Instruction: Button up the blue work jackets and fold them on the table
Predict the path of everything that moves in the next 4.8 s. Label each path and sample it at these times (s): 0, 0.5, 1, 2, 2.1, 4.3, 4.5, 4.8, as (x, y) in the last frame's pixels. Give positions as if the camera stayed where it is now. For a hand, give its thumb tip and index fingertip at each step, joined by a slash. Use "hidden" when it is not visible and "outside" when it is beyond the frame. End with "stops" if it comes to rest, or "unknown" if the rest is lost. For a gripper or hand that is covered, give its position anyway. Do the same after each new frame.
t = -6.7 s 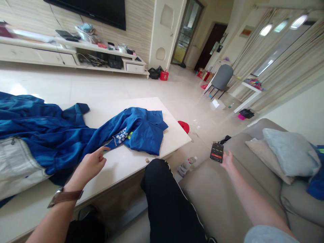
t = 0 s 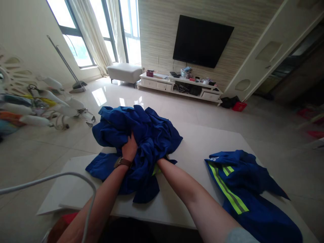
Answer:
blue work jacket with white logo: (248, 189) (248, 189) (248, 189) (249, 194) (256, 201) (254, 152) (322, 186) (275, 190)
pile of blue work jackets: (134, 147) (139, 151) (134, 147) (124, 147) (128, 151) hidden hidden hidden
left hand: (138, 140)/(132, 131) (135, 153)/(134, 152) (126, 150)/(125, 151) (119, 149)/(111, 147) (122, 156)/(114, 150) unknown

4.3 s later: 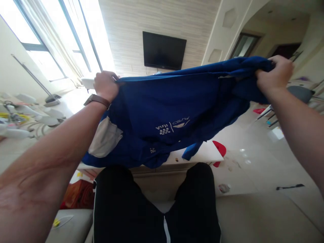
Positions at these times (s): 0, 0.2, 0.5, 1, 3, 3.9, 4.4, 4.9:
blue work jacket with white logo: (172, 113) (170, 112) (167, 121) (161, 130) (170, 128) (155, 134) (144, 139) (156, 139)
right hand: (257, 69)/(263, 63) (251, 69)/(256, 63) (226, 91)/(230, 86) (196, 117)/(198, 110) (205, 80)/(200, 79) (177, 110)/(173, 100) (186, 158)/(178, 156) unknown

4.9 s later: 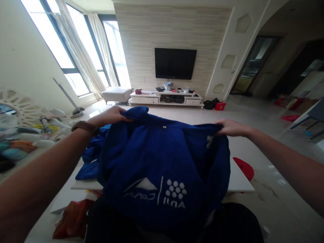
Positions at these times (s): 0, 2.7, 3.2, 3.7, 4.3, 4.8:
blue work jacket with white logo: (165, 169) (176, 157) (171, 160) (173, 149) (170, 150) (169, 149)
left hand: (131, 119)/(129, 117) (167, 169)/(166, 168) (162, 194)/(164, 171) (170, 167)/(168, 154) (162, 172)/(166, 172) (162, 172)/(167, 171)

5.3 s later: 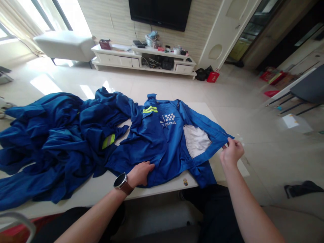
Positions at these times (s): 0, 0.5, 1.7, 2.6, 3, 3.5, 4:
blue work jacket with white logo: (159, 144) (158, 155) (155, 159) (153, 159) (155, 159) stops
left hand: (144, 184)/(151, 174) (127, 201)/(134, 188) (164, 188)/(175, 176) (164, 194)/(182, 184) (165, 206)/(181, 197) (174, 203)/(179, 201) (152, 174)/(151, 167)
right hand: (227, 138)/(230, 142) (219, 177)/(219, 179) (165, 224)/(167, 216) (181, 126)/(184, 127) (186, 130)/(187, 127) (178, 133)/(176, 129) (181, 131)/(181, 130)

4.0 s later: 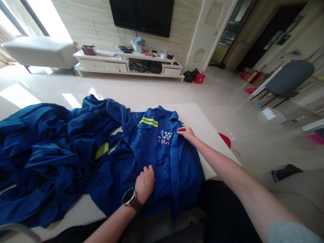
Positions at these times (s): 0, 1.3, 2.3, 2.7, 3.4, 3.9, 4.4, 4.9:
blue work jacket with white logo: (154, 161) (151, 160) (148, 168) (147, 170) (147, 169) (154, 162) (153, 158) (155, 154)
left hand: (152, 178)/(151, 171) (147, 171)/(151, 167) (184, 229)/(183, 202) (180, 237)/(182, 210) (130, 190)/(134, 183) (152, 184)/(155, 167) (144, 167)/(147, 156) (142, 167)/(146, 156)
right hand: (176, 132)/(176, 131) (173, 160)/(175, 160) (181, 190)/(187, 192) (182, 190)/(186, 188) (207, 203)/(212, 199) (210, 187)/(210, 179) (168, 121)/(163, 113) (160, 117)/(159, 116)

